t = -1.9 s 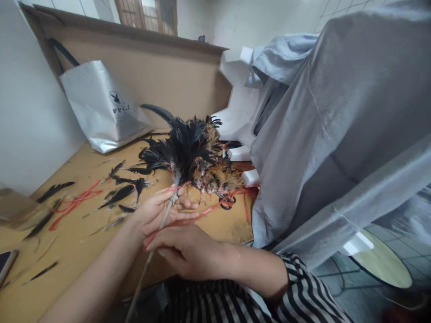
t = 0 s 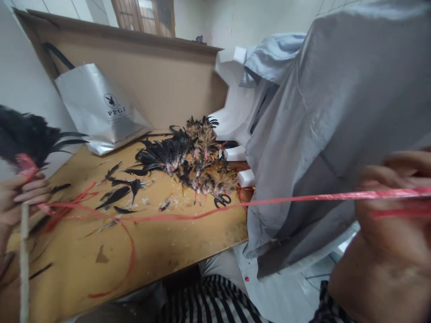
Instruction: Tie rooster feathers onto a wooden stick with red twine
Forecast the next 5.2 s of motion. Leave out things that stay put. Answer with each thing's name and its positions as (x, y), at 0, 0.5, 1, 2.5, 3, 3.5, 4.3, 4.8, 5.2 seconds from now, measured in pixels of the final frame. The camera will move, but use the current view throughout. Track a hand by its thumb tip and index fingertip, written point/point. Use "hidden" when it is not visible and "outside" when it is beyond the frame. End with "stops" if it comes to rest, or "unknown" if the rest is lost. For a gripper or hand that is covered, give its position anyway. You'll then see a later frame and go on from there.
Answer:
wooden stick with black feathers: hidden (71, 172) (100, 175) (149, 183) (152, 184) (162, 184) (155, 180) (163, 181) (162, 182)

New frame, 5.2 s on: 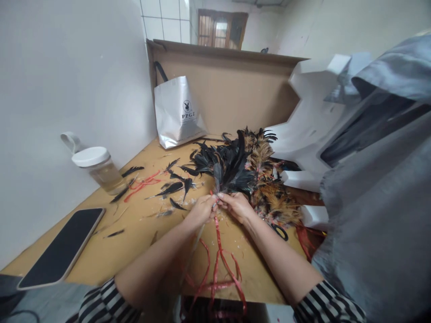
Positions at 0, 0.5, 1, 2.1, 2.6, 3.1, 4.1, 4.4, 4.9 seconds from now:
wooden stick with black feathers: (218, 191) (221, 193) (221, 195) (224, 196) (224, 198) (224, 198) stops
left hand: (218, 194)/(216, 206) (225, 199)/(223, 210) (226, 208)/(227, 207) (225, 202)/(231, 210) (223, 201)/(232, 209) (222, 202)/(228, 209) (220, 203)/(223, 206) (219, 204)/(223, 206) (224, 201)/(225, 208)
right hand: (218, 195)/(218, 199) (220, 196)/(222, 203) (221, 199)/(224, 204) (229, 201)/(229, 203) unknown

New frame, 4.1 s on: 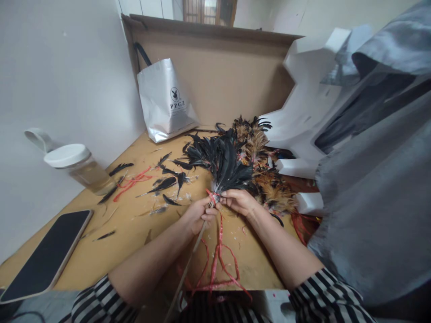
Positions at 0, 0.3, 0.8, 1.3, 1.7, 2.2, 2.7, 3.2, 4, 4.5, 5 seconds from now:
wooden stick with black feathers: (217, 191) (216, 191) (215, 191) (214, 191) (215, 192) (215, 193) (217, 193) (204, 186) (207, 186) (210, 190) (216, 191)
long red plastic twine: (220, 245) (218, 245) (219, 245) (217, 247) (213, 249) (210, 250) (210, 251) (208, 249) (209, 249) (211, 250) (214, 252)
left hand: (215, 197)/(218, 200) (214, 197)/(218, 200) (219, 194)/(220, 201) (220, 192)/(220, 202) (218, 193)/(217, 204) (219, 194)/(216, 207) (224, 199)/(216, 208) (212, 189)/(208, 195) (213, 187)/(211, 195) (217, 193)/(213, 200) (221, 197)/(220, 209)
right hand: (221, 195)/(221, 196) (220, 195)/(222, 198) (217, 189)/(224, 198) (219, 193)/(220, 199) (218, 194)/(216, 198) (216, 195)/(217, 201) (225, 192)/(229, 199) (213, 211)/(209, 215) (212, 206)/(214, 212) (214, 200)/(214, 203) (220, 195)/(217, 198)

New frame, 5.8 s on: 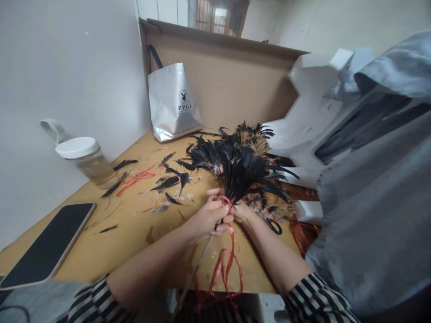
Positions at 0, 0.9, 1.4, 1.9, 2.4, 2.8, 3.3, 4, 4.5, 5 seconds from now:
wooden stick with black feathers: (229, 199) (216, 194) (220, 198) (235, 216) (217, 190) (214, 189) (215, 189) (215, 191) stops
long red plastic twine: (232, 250) (232, 254) (232, 257) (229, 263) (223, 254) (220, 253) (219, 254) (218, 252) (220, 248) (223, 249)
left hand: (233, 204)/(229, 213) (220, 201)/(216, 204) (221, 206)/(221, 209) (236, 222)/(230, 229) (222, 192)/(218, 200) (216, 188)/(214, 195) (217, 190)/(212, 193) (216, 194)/(213, 193) (212, 199)/(216, 195) (218, 202)/(219, 203)
right hand: (215, 203)/(213, 203) (219, 198)/(223, 207) (224, 200)/(228, 206) (220, 205)/(224, 206) (219, 193)/(222, 194) (216, 192)/(217, 195) (216, 193)/(214, 196) (215, 191)/(217, 198) (215, 192)/(219, 199) (213, 196)/(217, 202)

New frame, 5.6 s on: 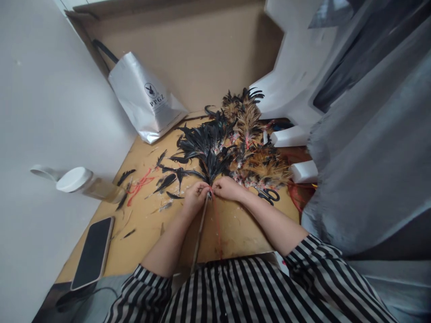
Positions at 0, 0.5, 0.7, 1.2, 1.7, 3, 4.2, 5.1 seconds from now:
long red plastic twine: (218, 229) (214, 224) (215, 224) (215, 222) (221, 205) (217, 221) stops
right hand: (214, 190)/(214, 195) (206, 188)/(212, 193) (206, 186)/(214, 193) (209, 179)/(214, 185) (225, 188)/(216, 186) (208, 187)/(208, 191) stops

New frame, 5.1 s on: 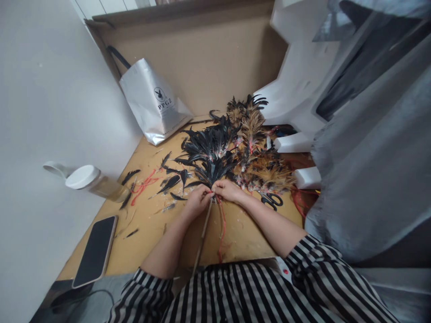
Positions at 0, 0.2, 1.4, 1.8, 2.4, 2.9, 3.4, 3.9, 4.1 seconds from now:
wooden stick with black feathers: (212, 189) (212, 189) (205, 191) (202, 191) (201, 191) (207, 188) stops
left hand: (212, 194)/(211, 196) (210, 192)/(211, 197) (197, 189)/(197, 195) (195, 187)/(193, 192) (193, 186)/(193, 191) (194, 186)/(197, 189) (205, 192)/(211, 195) (208, 191)/(211, 195) (204, 190)/(212, 197)
right hand: (212, 190)/(215, 194) (212, 190)/(216, 194) (212, 198)/(211, 195) (206, 194)/(209, 198) (205, 194)/(209, 197) (209, 188)/(217, 193) stops

